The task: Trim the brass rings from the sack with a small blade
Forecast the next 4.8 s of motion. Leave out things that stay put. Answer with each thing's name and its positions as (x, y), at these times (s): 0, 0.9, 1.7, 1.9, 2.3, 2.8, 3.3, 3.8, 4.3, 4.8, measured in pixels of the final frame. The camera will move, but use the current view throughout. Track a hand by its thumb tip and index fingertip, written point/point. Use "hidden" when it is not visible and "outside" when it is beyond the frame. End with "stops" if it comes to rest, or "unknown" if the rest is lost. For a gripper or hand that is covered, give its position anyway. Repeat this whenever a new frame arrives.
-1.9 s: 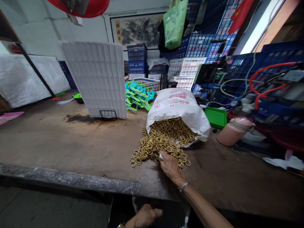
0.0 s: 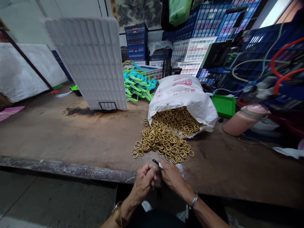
small blade with white handle: (159, 165) (159, 149) (165, 156) (163, 155) (160, 155) (160, 157) (160, 158) (153, 164) (157, 157) (149, 151)
brass ring: (155, 168) (144, 175) hidden hidden hidden hidden hidden hidden hidden hidden
brass ring: hidden hidden (152, 156) (152, 157) (151, 158) (151, 161) (150, 163) (148, 164) (148, 166) (136, 180)
left hand: (157, 167)/(156, 174) (146, 163)/(147, 168) (152, 155)/(152, 158) unknown
right hand: (164, 170)/(159, 168) (157, 151)/(156, 153) (160, 156)/(157, 158) (165, 159)/(160, 152) (154, 153)/(154, 161) (153, 157)/(153, 160) (155, 158)/(155, 163) (160, 169)/(153, 166) (162, 161)/(158, 161) (152, 153)/(151, 151)

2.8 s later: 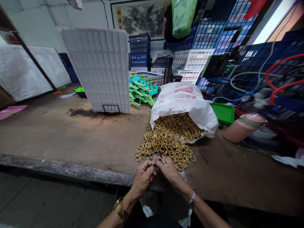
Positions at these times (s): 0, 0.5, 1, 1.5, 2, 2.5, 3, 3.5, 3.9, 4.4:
small blade with white handle: (163, 160) (163, 162) (156, 168) (160, 161) (151, 155) (152, 164) (159, 165) (160, 163) (159, 165) (154, 172)
brass ring: (154, 164) (154, 166) (152, 167) (153, 169) (140, 183) hidden hidden hidden hidden hidden
brass ring: hidden hidden hidden hidden hidden (147, 165) (151, 167) (152, 169) (152, 170) (150, 172)
left hand: (156, 165)/(156, 170) (152, 164)/(153, 170) (152, 163)/(152, 168) (150, 168)/(152, 173) (143, 168)/(145, 169) (148, 163)/(149, 166) (151, 166)/(150, 171) (153, 169)/(154, 178) (151, 169)/(152, 177) (150, 167)/(151, 174)
right hand: (156, 160)/(156, 164) (159, 162)/(158, 167) (163, 173)/(156, 170) (165, 166)/(161, 165) (154, 157)/(154, 155) (158, 167)/(152, 164) (153, 165)/(155, 170) (153, 164)/(156, 170) (153, 165)/(154, 171) (161, 177)/(155, 176)

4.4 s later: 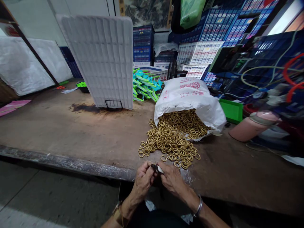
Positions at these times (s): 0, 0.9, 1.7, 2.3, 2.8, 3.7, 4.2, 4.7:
small blade with white handle: (158, 169) (144, 155) (163, 159) (161, 160) (162, 167) (150, 154) (157, 162) (160, 165)
brass ring: (154, 168) (142, 182) hidden hidden hidden hidden hidden hidden
brass ring: hidden hidden (156, 160) (156, 165) (156, 165) (142, 180) hidden hidden
left hand: (155, 164)/(155, 171) (144, 166)/(147, 171) (154, 161)/(154, 160) (156, 165)/(157, 173) (155, 164)/(154, 169) (144, 168)/(147, 168) (148, 164)/(149, 165) (151, 166)/(151, 170)
right hand: (165, 174)/(158, 173) (150, 158)/(146, 150) (156, 159)/(159, 168) (156, 162)/(159, 174) (161, 168)/(159, 172) (153, 157)/(153, 153) (155, 162)/(155, 163) (154, 166)/(156, 169)

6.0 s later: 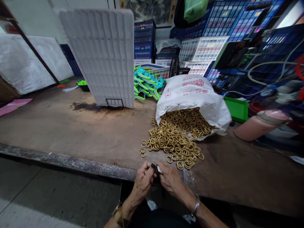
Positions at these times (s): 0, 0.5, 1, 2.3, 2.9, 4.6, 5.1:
small blade with white handle: (157, 168) (150, 154) (142, 149) (171, 177) (179, 178) (186, 168) (182, 164)
brass ring: (153, 168) (144, 172) (137, 178) hidden hidden hidden hidden
brass ring: hidden hidden hidden (163, 184) (170, 182) hidden hidden
left hand: (154, 166)/(153, 172) (144, 170)/(148, 178) (139, 166)/(140, 169) (163, 184)/(163, 191) (171, 183)/(170, 189) (188, 207)/(188, 207) unknown
right hand: (163, 175)/(157, 172) (152, 159)/(150, 156) (147, 152)/(146, 150) (165, 178)/(166, 189) (174, 178)/(172, 184) (188, 169)/(185, 165) (183, 166)/(183, 163)

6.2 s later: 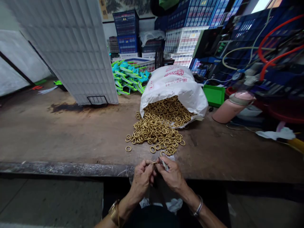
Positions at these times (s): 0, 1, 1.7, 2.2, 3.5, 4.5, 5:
small blade with white handle: (164, 165) (156, 168) (161, 155) (162, 158) (153, 166) (155, 156) (154, 158)
brass ring: (155, 163) (152, 168) (150, 172) hidden hidden hidden hidden
brass ring: hidden hidden hidden (153, 160) (149, 166) (139, 176) hidden
brass ring: hidden hidden hidden hidden hidden (150, 157) (147, 166)
left hand: (154, 162)/(155, 168) (151, 165)/(153, 171) (149, 169)/(152, 167) (149, 162)/(151, 161) (150, 164)/(149, 173) (142, 160)/(144, 164) (148, 167)/(152, 166)
right hand: (157, 164)/(156, 166) (160, 173)/(155, 173) (164, 158)/(162, 152) (155, 158)/(156, 160) (158, 169)/(154, 166) (153, 156)/(153, 158) (147, 168)/(149, 169)

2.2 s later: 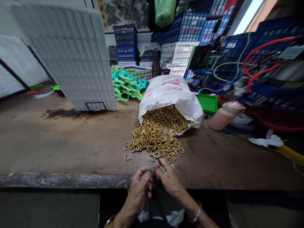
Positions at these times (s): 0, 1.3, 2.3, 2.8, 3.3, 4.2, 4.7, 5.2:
small blade with white handle: (161, 167) (153, 175) (155, 165) (154, 167) (155, 167) (149, 176) (158, 158) (160, 157)
brass ring: (153, 170) (148, 175) (138, 187) hidden hidden hidden hidden hidden
brass ring: hidden hidden (150, 166) (147, 176) (147, 175) (145, 177) (145, 179) (138, 187)
left hand: (149, 171)/(150, 170) (149, 174)/(149, 184) (142, 170)/(143, 173) (148, 177)/(152, 176) (147, 176)/(149, 181) (144, 172)/(144, 178) (144, 175)/(147, 182) (140, 171)/(141, 177)
right hand: (155, 167)/(156, 169) (158, 179)/(153, 176) (152, 165)/(153, 166) (147, 178)/(149, 179) (148, 170)/(149, 176) (154, 183)/(147, 180) (161, 162)/(158, 158) (159, 158)/(156, 159)

